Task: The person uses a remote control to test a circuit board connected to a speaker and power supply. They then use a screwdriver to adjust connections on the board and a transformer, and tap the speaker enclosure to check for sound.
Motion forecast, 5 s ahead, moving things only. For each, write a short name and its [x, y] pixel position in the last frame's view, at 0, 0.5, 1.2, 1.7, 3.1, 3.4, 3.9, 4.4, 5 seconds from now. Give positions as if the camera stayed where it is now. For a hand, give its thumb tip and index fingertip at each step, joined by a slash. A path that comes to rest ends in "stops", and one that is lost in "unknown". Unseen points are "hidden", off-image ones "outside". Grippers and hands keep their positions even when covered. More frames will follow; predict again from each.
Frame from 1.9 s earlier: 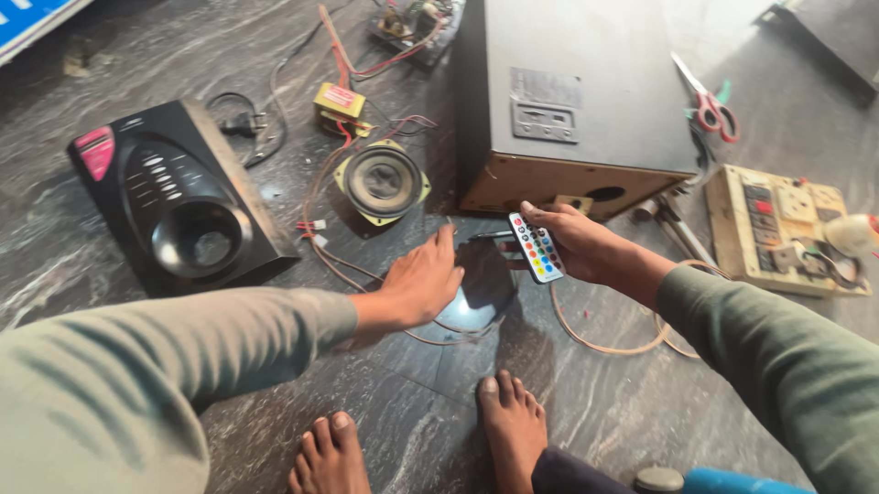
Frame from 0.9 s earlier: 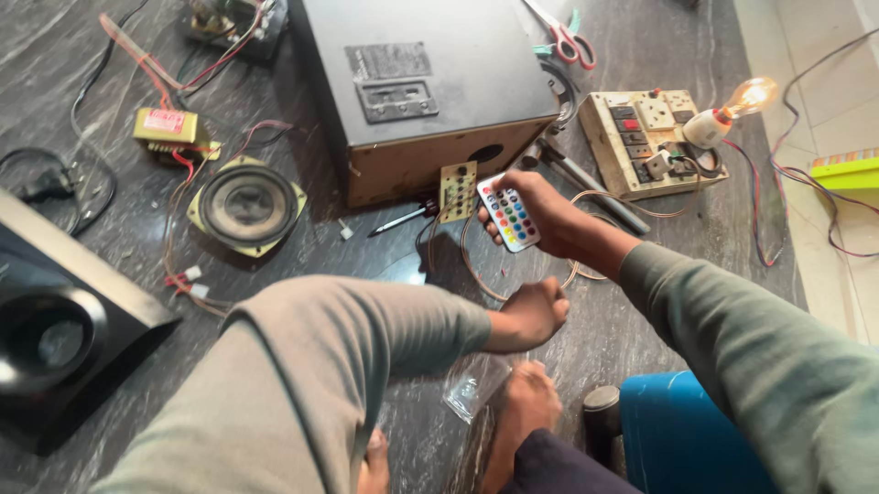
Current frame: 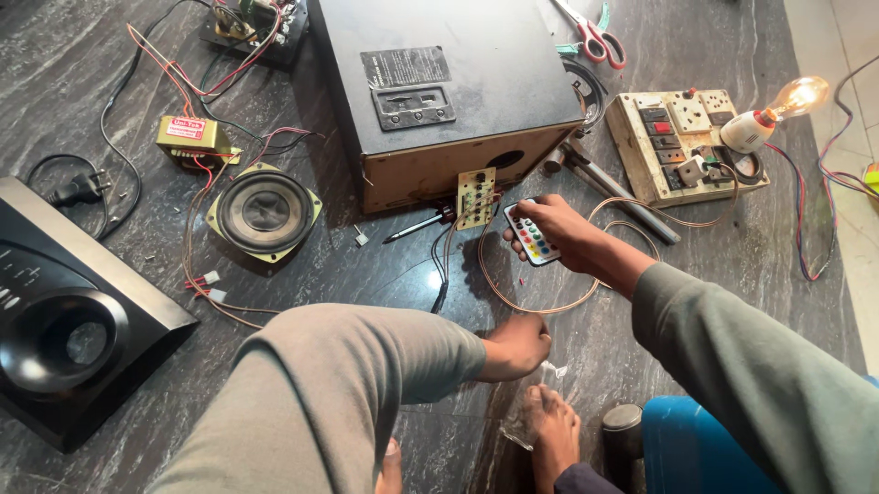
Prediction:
small remote with coloured buttons: [533, 233] [524, 227] [536, 229] [530, 231] [525, 225] [524, 228] [532, 217] [523, 221] [524, 215]
left hand: [543, 337]/[542, 338] [522, 345]/[516, 344] [521, 354]/[514, 357] [513, 344]/[507, 343] [507, 316]/[506, 318] [506, 318]/[504, 320] [507, 323]/[504, 331] stops
right hand: [516, 209]/[510, 218] [509, 201]/[503, 212] [522, 206]/[515, 215] [509, 212]/[510, 221] [520, 193]/[507, 214] [520, 202]/[504, 218] [523, 192]/[515, 202] [517, 208]/[506, 208] [524, 207]/[499, 203]

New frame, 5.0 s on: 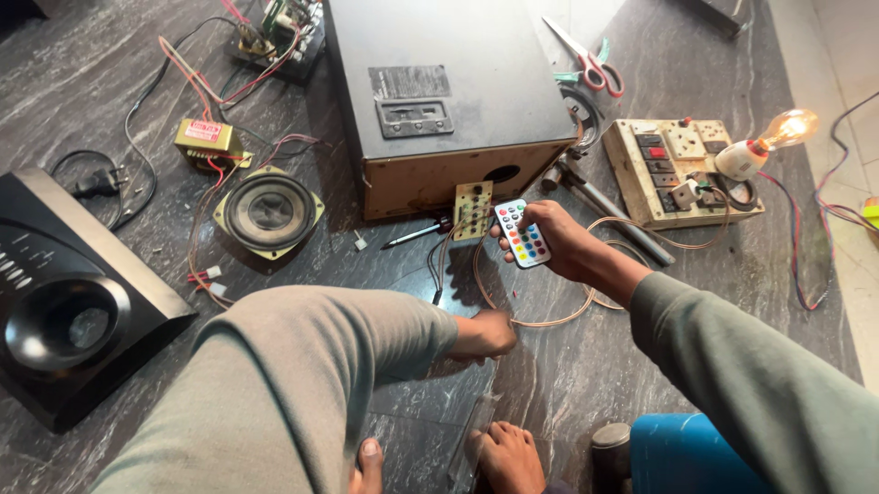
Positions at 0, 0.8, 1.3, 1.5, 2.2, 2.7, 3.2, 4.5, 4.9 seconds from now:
small remote with coloured buttons: [522, 233] [532, 236] [532, 249] [530, 249] [526, 242] [521, 230] stops
left hand: [506, 342]/[501, 350] [516, 248]/[508, 247] [522, 252]/[512, 247] [522, 257]/[510, 251] [519, 264]/[508, 254] [501, 297]/[485, 279] [506, 304]/[510, 303] stops
right hand: [522, 225]/[498, 221] [536, 224]/[526, 229] [524, 260]/[534, 264] [527, 238]/[522, 246] [522, 228]/[516, 236] [519, 220]/[498, 214] [511, 223]/[494, 219] [505, 224]/[501, 227] [521, 210]/[493, 215]

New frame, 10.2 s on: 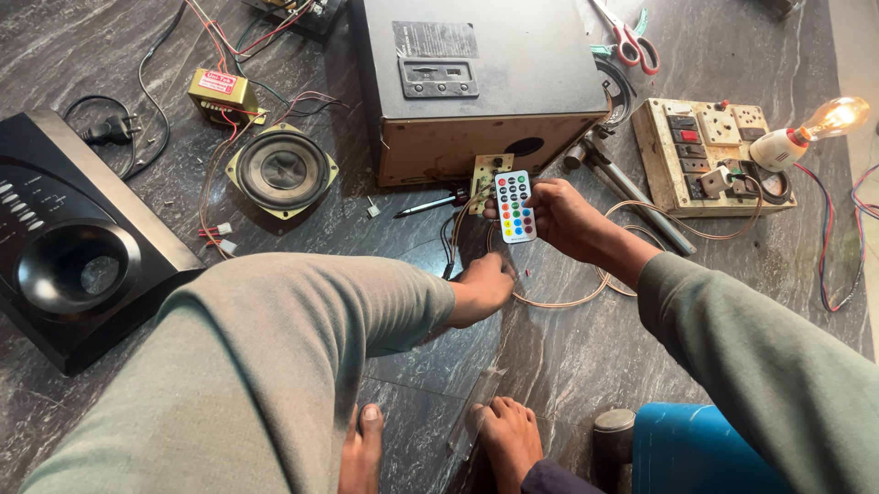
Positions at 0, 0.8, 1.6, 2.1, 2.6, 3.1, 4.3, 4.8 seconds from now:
left hand: [504, 279]/[508, 277] [497, 278]/[503, 274] [500, 276]/[501, 273] [501, 275]/[502, 273] [499, 274]/[501, 271] [499, 265]/[500, 265] [496, 236]/[488, 237] [497, 231]/[490, 233]
right hand: [531, 201]/[498, 194] [516, 206]/[504, 188] [521, 198]/[501, 189] [523, 175]/[506, 185] [532, 186]/[506, 177] [527, 179]/[506, 182] [518, 187]/[505, 190] [518, 182]/[506, 187]

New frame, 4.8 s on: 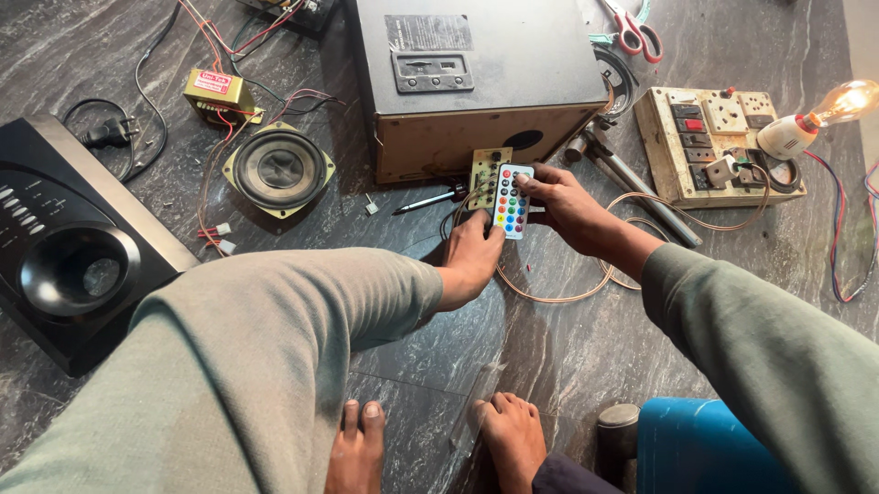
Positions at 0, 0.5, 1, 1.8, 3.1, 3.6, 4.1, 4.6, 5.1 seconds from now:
small remote with coloured buttons: [512, 200] [515, 198] [513, 201] [514, 200] [509, 220] [513, 220] [511, 222] [514, 220] [519, 216]
left hand: [499, 226]/[493, 228] [491, 219]/[493, 228] [501, 223]/[493, 228] [496, 226]/[492, 229] [502, 248]/[490, 252] [507, 246]/[495, 253] [507, 248]/[495, 256] [512, 247]/[500, 252] [513, 239]/[505, 239]
right hand: [519, 175]/[507, 181] [521, 172]/[508, 177] [516, 175]/[507, 183] [516, 173]/[508, 181] [508, 195]/[500, 200] [514, 194]/[504, 204] [509, 194]/[500, 201] [509, 193]/[501, 201] [520, 189]/[510, 199]

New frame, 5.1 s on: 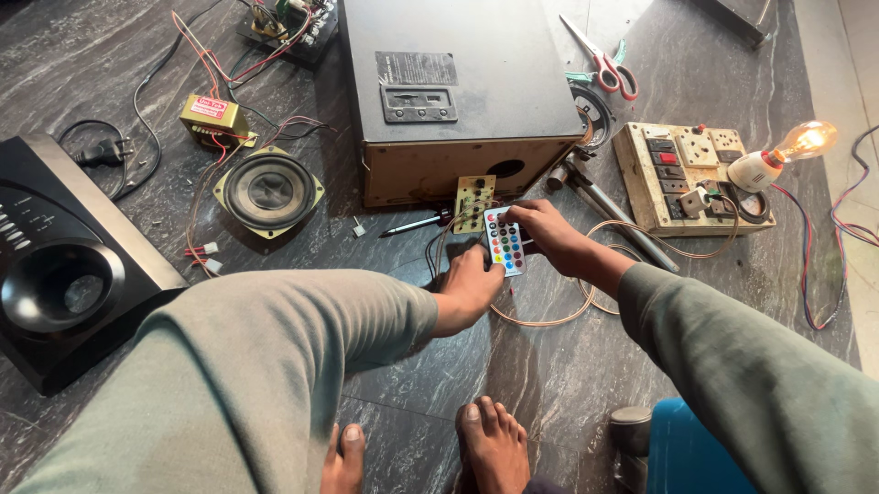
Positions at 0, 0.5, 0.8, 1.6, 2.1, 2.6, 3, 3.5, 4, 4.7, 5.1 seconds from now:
small remote with coloured buttons: [504, 242] [500, 244] [499, 240] [505, 255] [491, 233] [512, 275] [659, 307] [643, 330] stops
white plug adapter: [694, 202] [694, 202] [694, 202] [694, 202] [694, 202] [694, 202] [694, 202] [691, 212] [675, 217] [700, 212] [667, 266]
coiled copper-coloured wire: [540, 322] [540, 322] [540, 322] [540, 322] [540, 322] [540, 322] [558, 321] [542, 341] [545, 351] [537, 357] [534, 337]
left hand: [498, 264]/[491, 263] [496, 270]/[483, 266] [492, 265]/[482, 263] [498, 277]/[487, 265] [517, 262]/[508, 277] [474, 270]/[473, 278] [523, 319]/[519, 316] [566, 331]/[560, 318] [575, 363]/[570, 366] [620, 303]/[616, 312] [621, 263]/[617, 262]
right hand: [506, 215]/[496, 225] [504, 217]/[494, 227] [504, 213]/[494, 223] [517, 228]/[509, 237] [489, 216]/[493, 228] [502, 268]/[524, 253] [671, 279]/[685, 271] [675, 228]/[700, 223] [663, 245]/[671, 233] [676, 230]/[682, 219] [680, 186]/[705, 163]

